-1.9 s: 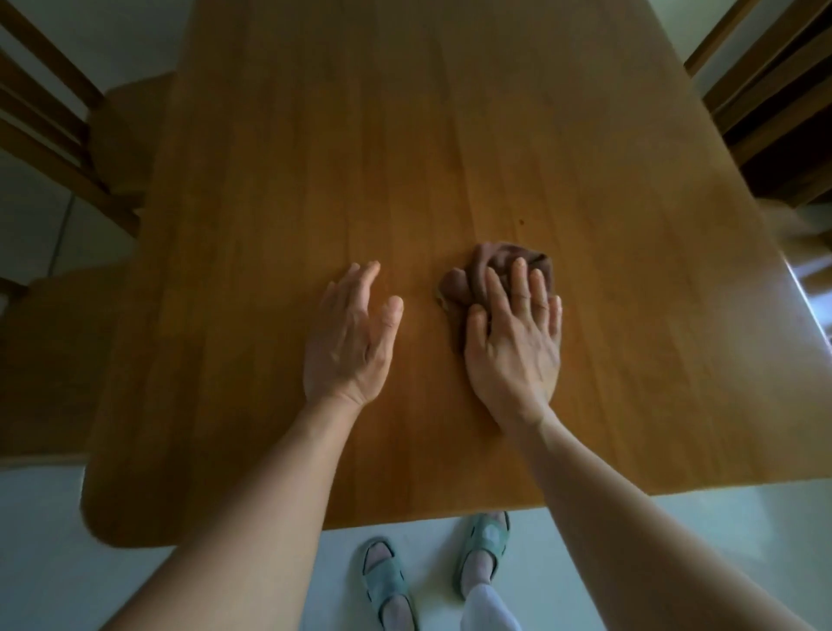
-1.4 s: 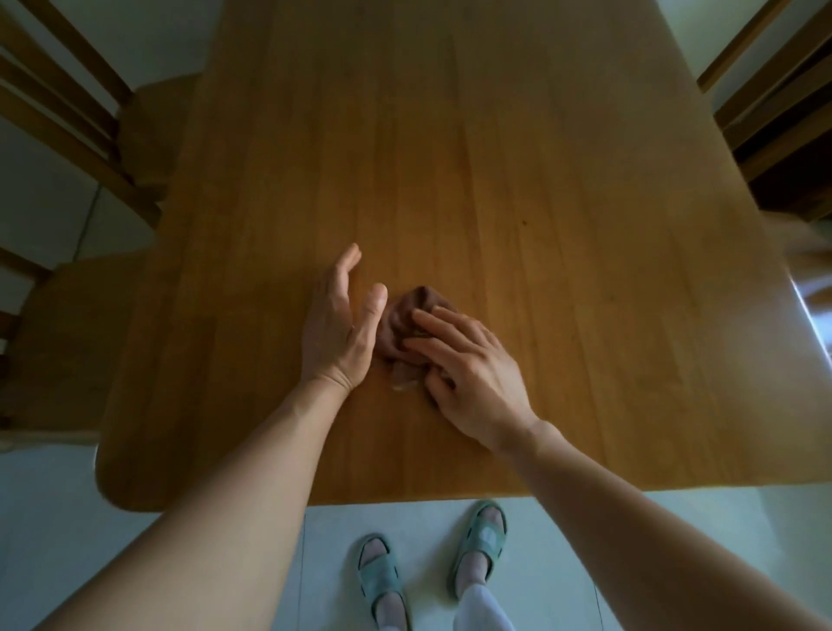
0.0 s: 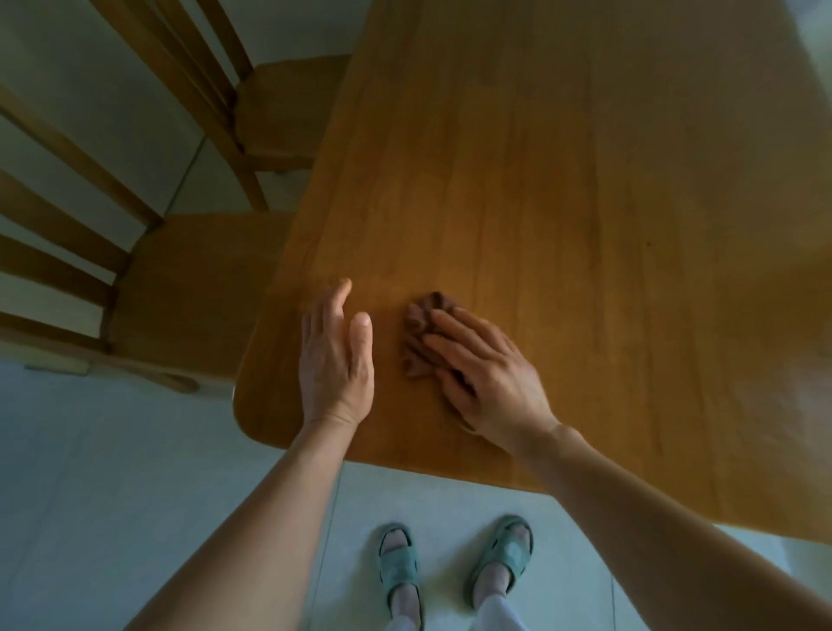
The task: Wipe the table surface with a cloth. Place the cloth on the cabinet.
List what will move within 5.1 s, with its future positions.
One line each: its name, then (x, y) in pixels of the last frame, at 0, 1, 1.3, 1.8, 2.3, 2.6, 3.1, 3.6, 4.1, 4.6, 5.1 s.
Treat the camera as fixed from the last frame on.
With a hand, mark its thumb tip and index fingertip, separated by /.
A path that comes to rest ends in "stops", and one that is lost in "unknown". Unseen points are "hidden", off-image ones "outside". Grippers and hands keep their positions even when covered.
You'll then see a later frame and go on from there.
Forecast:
brown cloth: (426, 333) (318, 302) (425, 342) (728, 392) outside outside (775, 294) (801, 469) outside outside outside
left hand: (356, 306)/(346, 280) (320, 303)/(293, 278) (411, 331)/(391, 300) (719, 360)/(675, 326) (749, 344)/(687, 311) (756, 344)/(686, 311) (755, 342)/(693, 305) (775, 363)/(712, 332) outside unknown
right hand: (441, 367)/(430, 334) (331, 376)/(310, 320) (419, 411)/(404, 370) (740, 440)/(722, 400) outside outside (759, 321)/(745, 283) (811, 503)/(769, 458) outside unknown

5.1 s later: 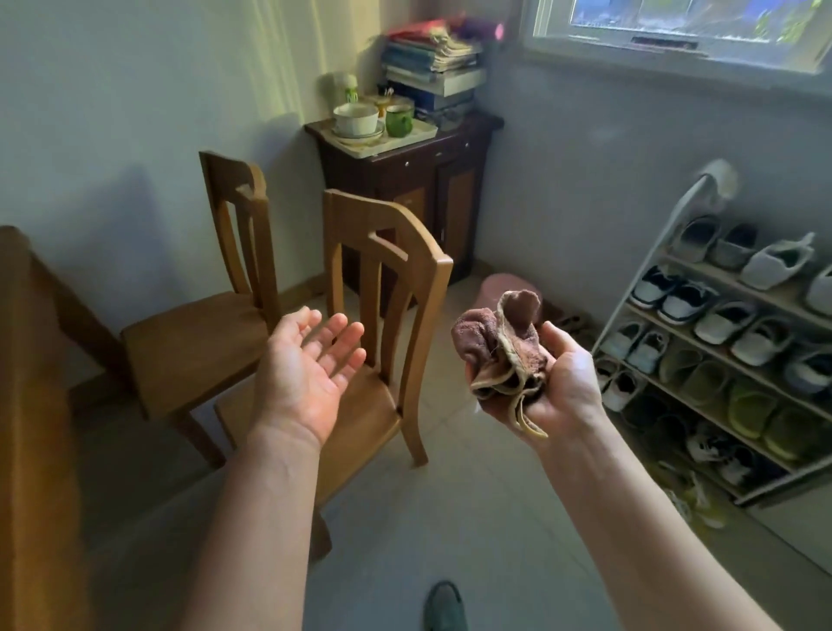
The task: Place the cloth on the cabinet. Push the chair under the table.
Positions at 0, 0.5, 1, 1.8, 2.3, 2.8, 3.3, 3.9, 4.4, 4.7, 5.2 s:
brown cloth: (503, 351) (516, 177) (497, 113) (400, 118) (387, 127) (401, 114) (401, 114) hidden hidden hidden hidden
wooden chair: (364, 364) (364, 364) (364, 364) (364, 364) (364, 364) (364, 364) (364, 364) (351, 381) (327, 395) (306, 409) (244, 446)
left hand: (310, 310)/(327, 307) (415, 156)/(424, 158) (447, 115)/(455, 117) (368, 112)/(373, 115) (354, 122)/(359, 127) (362, 132)/(364, 132) (382, 180)/(377, 187) (416, 226)/(423, 248) (387, 269)/(391, 292) (355, 294)/(358, 319) (271, 342)/(274, 371)
right hand: (532, 318)/(489, 307) (523, 181)/(515, 152) (495, 123)/(491, 102) (405, 121)/(398, 111) (388, 117)/(387, 122) (371, 122)/(367, 122) (374, 162)/(376, 162) (364, 197)/(372, 214) (347, 229)/(344, 237) (316, 243)/(314, 250) (239, 278)/(238, 288)

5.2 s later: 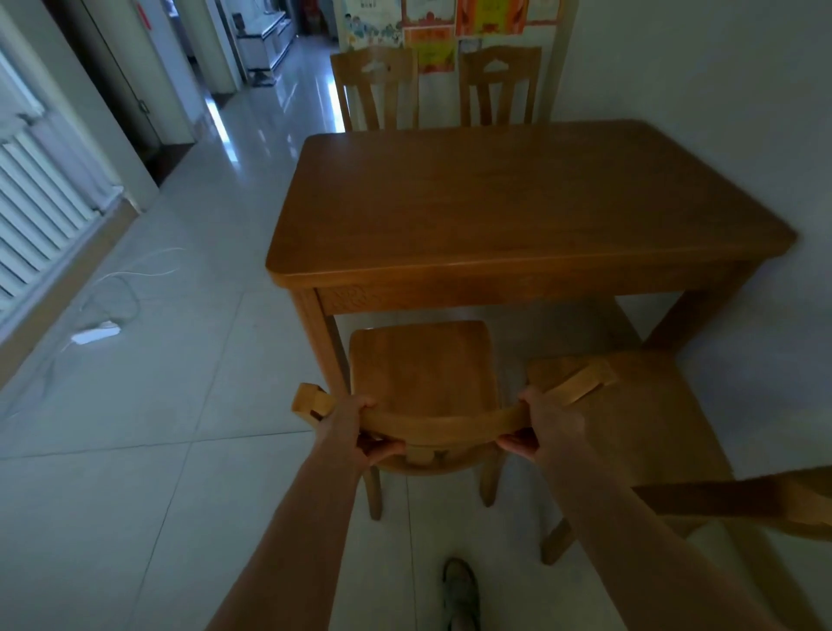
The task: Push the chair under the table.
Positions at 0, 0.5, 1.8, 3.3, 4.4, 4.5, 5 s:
wooden chair: (429, 414) (423, 346) (404, 327) stops
wooden chair: (676, 475) (676, 475) (676, 475) (622, 393) (590, 336) (588, 333) (620, 322)
left hand: (383, 404)/(368, 406) (378, 299)/(367, 305) (597, 418)/(606, 432) (692, 332)/(669, 342) (623, 220)/(619, 235) (625, 218)/(622, 235) (500, 206)/(510, 206)
right hand: (513, 398)/(526, 405) (478, 287)/(487, 293) (711, 421)/(698, 416) (810, 345)/(822, 352) (727, 222)/(714, 250) (723, 223)/(709, 245) (662, 190)/(638, 198)

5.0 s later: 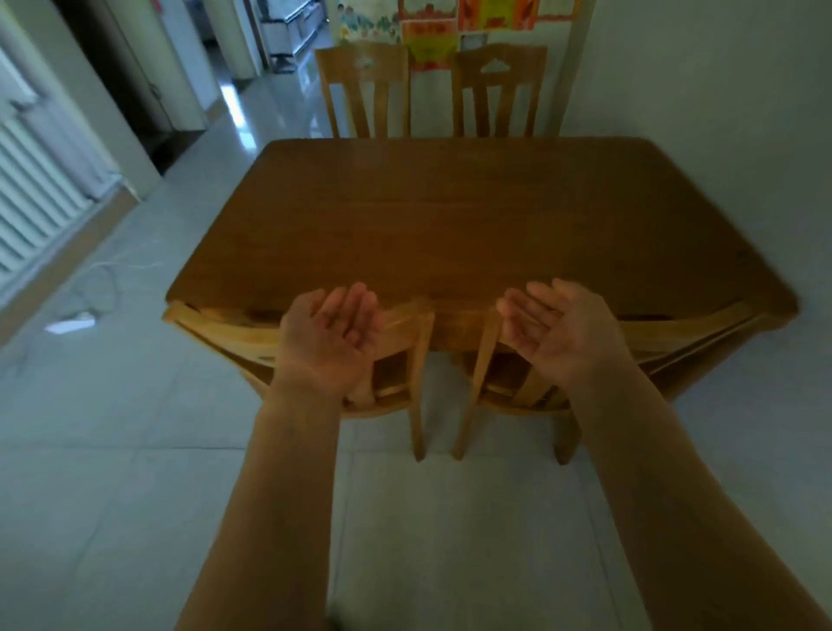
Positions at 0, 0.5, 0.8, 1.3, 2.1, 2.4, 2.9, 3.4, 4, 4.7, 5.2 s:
wooden chair: (367, 98) (367, 98) (367, 98) (367, 98) (367, 98) (367, 98) (367, 98) (367, 98) (363, 108) (380, 128) (396, 161)
left hand: (328, 292)/(354, 288) outside outside outside (44, 24)/(53, 20) (133, 23)/(138, 21) (230, 7)/(237, 7) (304, 10)/(309, 16) (352, 53)/(352, 63) (355, 68)/(355, 69) (352, 82)/(367, 104)
right hand: (550, 284)/(525, 287) (130, 229)/(128, 226) (9, 199)/outside (35, 128)/(15, 122) (138, 50)/(129, 45) (197, 43)/(196, 44) (267, 23)/(265, 23) (310, 46)/(309, 45) (330, 54)/(339, 59) (337, 64)/(342, 65) (336, 85)/(342, 87)

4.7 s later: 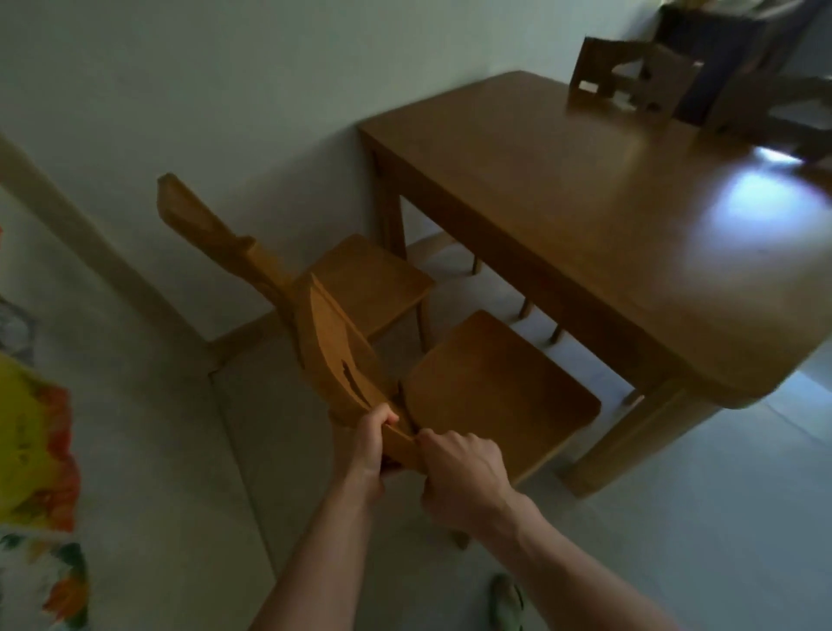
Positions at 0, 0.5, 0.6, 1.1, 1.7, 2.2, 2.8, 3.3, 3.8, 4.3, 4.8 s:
wooden chair: (422, 397) (481, 328) (491, 320) (508, 312) (518, 319) stops
wooden chair: (306, 286) (306, 286) (306, 286) (306, 286) (306, 286) (268, 262) (280, 272) (311, 269) (360, 255) (401, 236) (403, 226)
left hand: (398, 415)/(398, 419) (530, 305)/(502, 318) (546, 294)/(514, 307) (561, 263)/(525, 285) (323, 188)/(315, 198) (184, 197)/(173, 199) (211, 229)/(209, 231) (256, 223)/(251, 224) (313, 201)/(307, 211) (371, 166)/(359, 175) (378, 156)/(368, 164)
right hand: (425, 471)/(417, 454) (550, 350)/(542, 336) (569, 338)/(560, 327) (547, 302)/(553, 277) (309, 235)/(303, 223) (194, 238)/(215, 236) (245, 248)/(244, 248) (283, 239)/(288, 235) (342, 224)/(344, 222) (393, 189)/(391, 188) (400, 174)/(400, 174)

